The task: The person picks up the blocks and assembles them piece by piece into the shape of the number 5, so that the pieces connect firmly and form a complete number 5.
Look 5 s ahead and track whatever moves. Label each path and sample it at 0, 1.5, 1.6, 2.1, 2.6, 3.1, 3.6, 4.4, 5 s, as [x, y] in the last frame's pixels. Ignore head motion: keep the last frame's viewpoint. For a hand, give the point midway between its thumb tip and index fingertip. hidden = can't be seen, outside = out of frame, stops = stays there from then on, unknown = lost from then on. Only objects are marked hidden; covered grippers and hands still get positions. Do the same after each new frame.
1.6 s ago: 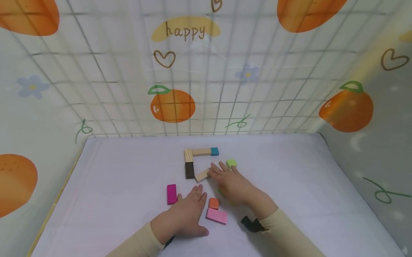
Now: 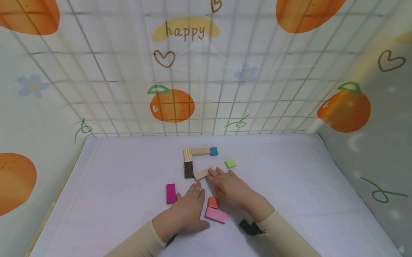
light green square block: [230, 163] [223, 167] [223, 168] [222, 167] stops
yellow rectangular block: hidden [232, 199] [232, 199] [232, 199] [232, 199] [232, 199] [232, 199] [233, 193] [234, 189]
right hand: [223, 179] [236, 176] [234, 176] [238, 174] [235, 175] [234, 175] [234, 175] [246, 193] [246, 198]

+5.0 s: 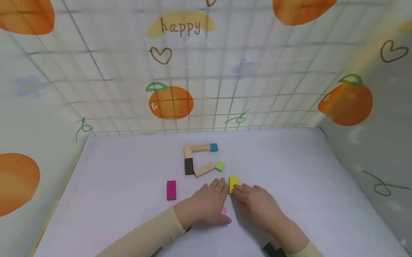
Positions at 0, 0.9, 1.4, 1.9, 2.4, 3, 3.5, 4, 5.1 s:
yellow rectangular block: [234, 185] [228, 178] stops
light pink rectangular block: [223, 211] [223, 211] [223, 211] [223, 211] [223, 211] [218, 214] [225, 206] [228, 203] [229, 197]
orange square block: hidden hidden hidden hidden hidden [211, 205] [204, 203] [197, 200] [197, 200]
green square block: hidden hidden hidden hidden [216, 192] [197, 189] stops
right hand: [246, 193] [243, 186] [242, 186] [242, 187] [237, 196] [235, 220] [244, 210] [246, 210] [247, 206]

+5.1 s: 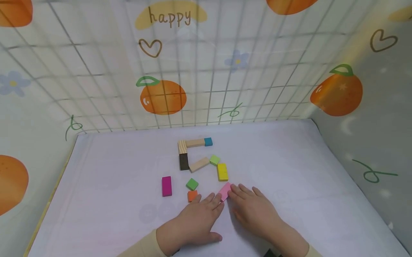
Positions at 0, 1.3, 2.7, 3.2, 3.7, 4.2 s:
magenta rectangular block: [167, 186] [167, 186] [168, 191] [182, 210] [211, 217] [213, 213]
right hand: [242, 199] [242, 200] [241, 197] [239, 200] [232, 217] [235, 217]

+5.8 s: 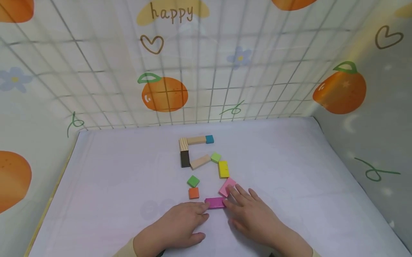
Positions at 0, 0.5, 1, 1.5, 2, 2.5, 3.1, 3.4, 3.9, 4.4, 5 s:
orange square block: [194, 193] [194, 193] [194, 193] [194, 193] [194, 193] [195, 192] [196, 198] [198, 200] [199, 204] stops
left hand: [221, 224] [221, 224] [221, 224] [221, 221] [205, 212] [210, 207] [213, 211] [212, 213] [213, 218] [215, 218] [211, 208]

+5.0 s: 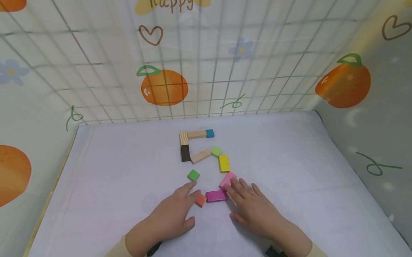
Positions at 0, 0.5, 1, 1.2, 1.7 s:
green square block: [194, 176] [194, 176] [188, 185] [189, 186] [189, 191]
left hand: [212, 202] [205, 189] [201, 197] [203, 195] [205, 204]

